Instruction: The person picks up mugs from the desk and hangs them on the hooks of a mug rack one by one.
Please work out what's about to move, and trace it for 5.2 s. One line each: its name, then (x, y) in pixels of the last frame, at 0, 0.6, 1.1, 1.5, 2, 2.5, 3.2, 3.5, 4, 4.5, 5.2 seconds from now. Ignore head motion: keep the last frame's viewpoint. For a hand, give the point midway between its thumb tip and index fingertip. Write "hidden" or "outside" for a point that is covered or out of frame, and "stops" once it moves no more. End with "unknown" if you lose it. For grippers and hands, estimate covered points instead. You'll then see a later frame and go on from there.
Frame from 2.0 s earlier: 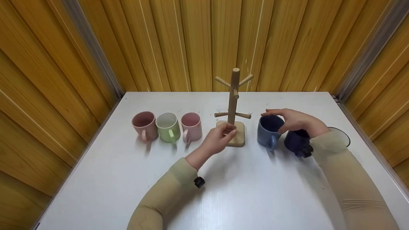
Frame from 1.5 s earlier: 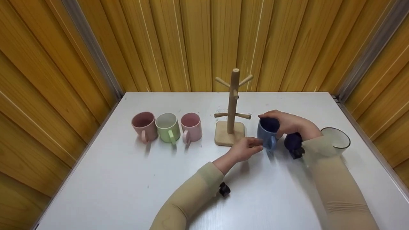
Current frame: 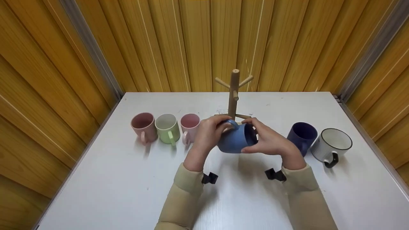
light blue mug: (236, 138) (221, 132) (226, 131) (228, 129) (228, 133) (226, 130) (224, 124) (229, 120) (219, 119) stops
navy blue mug: (302, 138) (302, 138) (302, 138) (302, 138) (302, 138) (302, 138) (302, 138) (302, 138) (302, 138) (302, 138) (293, 139)
left hand: (234, 123) (213, 126) (219, 124) (223, 121) (222, 123) (223, 118) (225, 110) (230, 112) (244, 125) stops
right hand: (245, 138) (230, 131) (233, 132) (235, 133) (251, 119) (249, 124) (241, 128) (241, 128) (247, 129) (300, 129) (304, 133)

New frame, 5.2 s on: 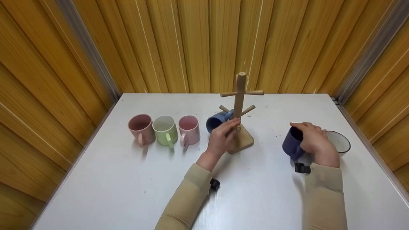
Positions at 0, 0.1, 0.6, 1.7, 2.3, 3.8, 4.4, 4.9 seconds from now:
navy blue mug: (293, 142) (293, 143) (288, 144) (252, 144) (245, 140) (240, 137) (243, 138) (237, 140)
left hand: (243, 127) (243, 127) (243, 127) (246, 150) (238, 144) (237, 132) (242, 128) (237, 127)
right hand: (303, 136) (302, 137) (294, 139) (260, 134) (253, 134) (248, 132) (250, 129) (259, 118)

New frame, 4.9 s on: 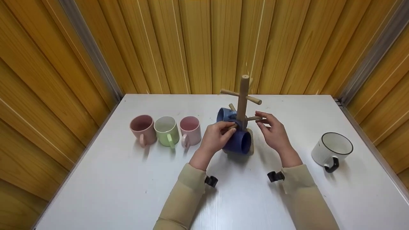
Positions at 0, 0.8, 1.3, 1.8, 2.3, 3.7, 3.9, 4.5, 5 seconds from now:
navy blue mug: (238, 141) (227, 136) (225, 129) (229, 128) (220, 126) stops
white mug with black rim and handle: (332, 150) (332, 150) (332, 150) (332, 150) (332, 150) (325, 153) (319, 150) (274, 149) (255, 147)
left hand: (239, 128) (224, 121) (223, 117) (233, 120) (246, 131) (246, 131) (246, 131) (241, 145) (247, 155)
right hand: (260, 119) (254, 132) (243, 135) (243, 136) (263, 131) (333, 149) (326, 149) (283, 144) (263, 140)

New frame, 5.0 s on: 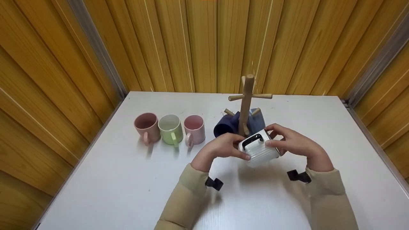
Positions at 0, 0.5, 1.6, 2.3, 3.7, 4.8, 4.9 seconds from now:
white mug with black rim and handle: (261, 148) (255, 148) (248, 147) (247, 145) (247, 145) hidden hidden
light pink mug: (194, 130) (194, 130) (194, 130) (194, 130) (197, 117) (236, 146) (235, 145)
left hand: (252, 156) (245, 152) (237, 147) (195, 138) (191, 118) (232, 139) (231, 138)
right hand: (268, 140) (265, 144) (259, 145) (257, 146) (258, 146) (246, 147) (246, 147)

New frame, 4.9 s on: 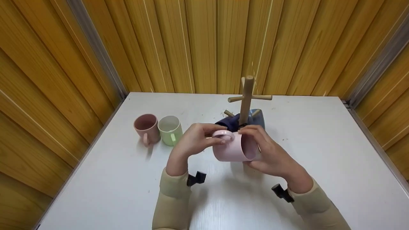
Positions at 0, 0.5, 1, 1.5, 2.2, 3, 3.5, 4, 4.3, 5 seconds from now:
light pink mug: (235, 146) (231, 122) (237, 119) (236, 119) (237, 119) (237, 118) (232, 110) (230, 109) (226, 108) (226, 108)
left hand: (230, 140) (221, 123) (225, 118) (224, 116) (240, 117) (234, 106) (232, 95) (230, 95) (207, 102) (177, 140)
right hand: (246, 148) (244, 127) (247, 121) (244, 125) (264, 111) (267, 106) (251, 111) (246, 111) stops

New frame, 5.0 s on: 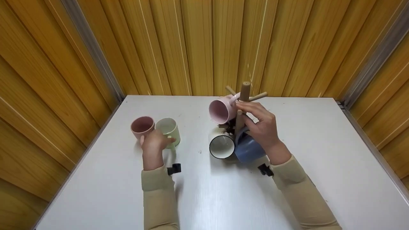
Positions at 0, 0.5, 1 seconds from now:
left hand: (174, 143) (171, 144) (171, 128)

